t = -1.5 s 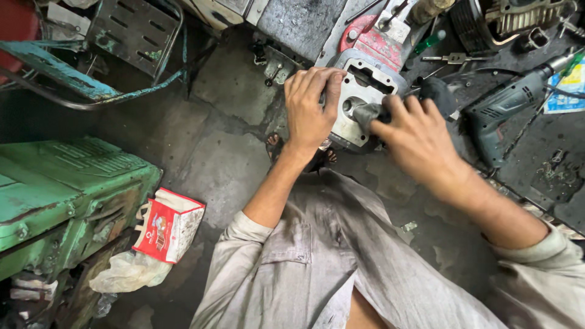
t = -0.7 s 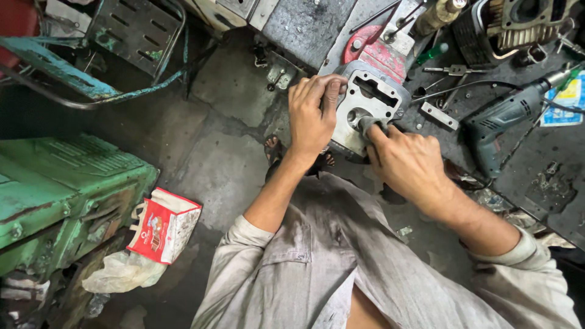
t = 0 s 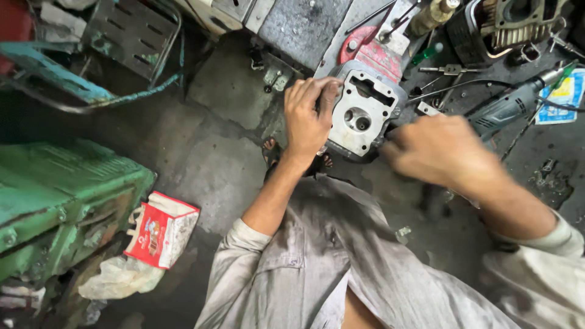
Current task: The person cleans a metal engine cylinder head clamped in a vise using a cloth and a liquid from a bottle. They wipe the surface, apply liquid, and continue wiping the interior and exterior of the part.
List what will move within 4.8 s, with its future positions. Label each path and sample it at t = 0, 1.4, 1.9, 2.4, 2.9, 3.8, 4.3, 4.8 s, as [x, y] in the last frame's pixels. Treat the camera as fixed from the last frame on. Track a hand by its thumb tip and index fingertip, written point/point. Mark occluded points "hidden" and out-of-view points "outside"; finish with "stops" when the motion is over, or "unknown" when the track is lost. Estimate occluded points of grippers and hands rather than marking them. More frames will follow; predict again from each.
grey cloth rag: [388, 146] [398, 133] [390, 146] [367, 125] [352, 173] [442, 207] [397, 200] [334, 39]
left hand: [336, 83]/[337, 80] [342, 84]/[342, 79] [342, 84]/[344, 81] [344, 91]/[347, 87] [345, 113]/[346, 113] [330, 112]/[332, 115] [395, 193]/[404, 160] [311, 60]/[310, 27]
right hand: [384, 144]/[404, 146] [418, 160]/[403, 141] [407, 154]/[399, 137] [390, 137]/[379, 127] [374, 162]/[367, 151] [427, 191]/[422, 191] [401, 242]/[383, 213] [439, 125]/[433, 115]

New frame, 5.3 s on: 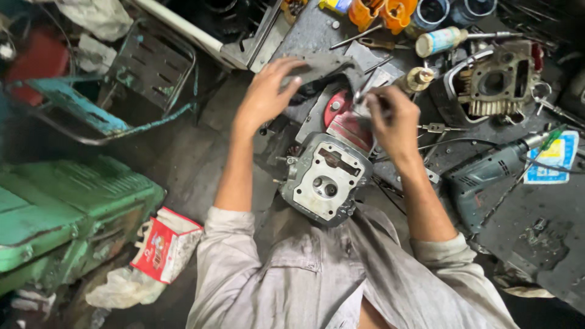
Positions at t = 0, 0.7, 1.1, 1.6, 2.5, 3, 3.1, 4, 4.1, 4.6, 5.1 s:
grey cloth rag: [320, 78] [304, 71] stops
metal engine valve: [363, 99] [333, 174] [328, 161] [327, 164] [329, 170] [330, 170] [332, 170] [330, 170] stops
left hand: [297, 84]/[300, 66] [250, 162]/[248, 156] [300, 200]/[305, 191] [318, 191]/[320, 167] [323, 194]/[318, 170] stops
right hand: [370, 98]/[375, 95] [335, 164]/[334, 145] [331, 162]/[331, 149] [327, 166]/[321, 157] [350, 184]/[327, 176] [346, 189]/[328, 176] [346, 188]/[330, 176] [343, 185]/[326, 175] [346, 186]/[329, 175] stops

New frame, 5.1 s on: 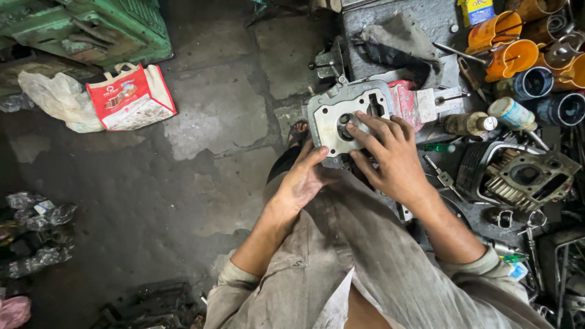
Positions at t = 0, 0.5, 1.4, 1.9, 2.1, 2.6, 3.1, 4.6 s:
metal engine valve: [350, 130] [349, 134] [346, 136] [347, 139] [343, 140] stops
left hand: [323, 150]/[328, 131] [322, 154]/[325, 133] [321, 155]/[325, 136] [321, 157]/[318, 133] stops
right hand: [352, 154]/[350, 128] [351, 153]/[348, 131] [350, 152]/[345, 133] [351, 158]/[345, 138] [354, 154]/[348, 140] [350, 153]/[344, 141] [349, 157]/[343, 133] [345, 176]/[348, 138]

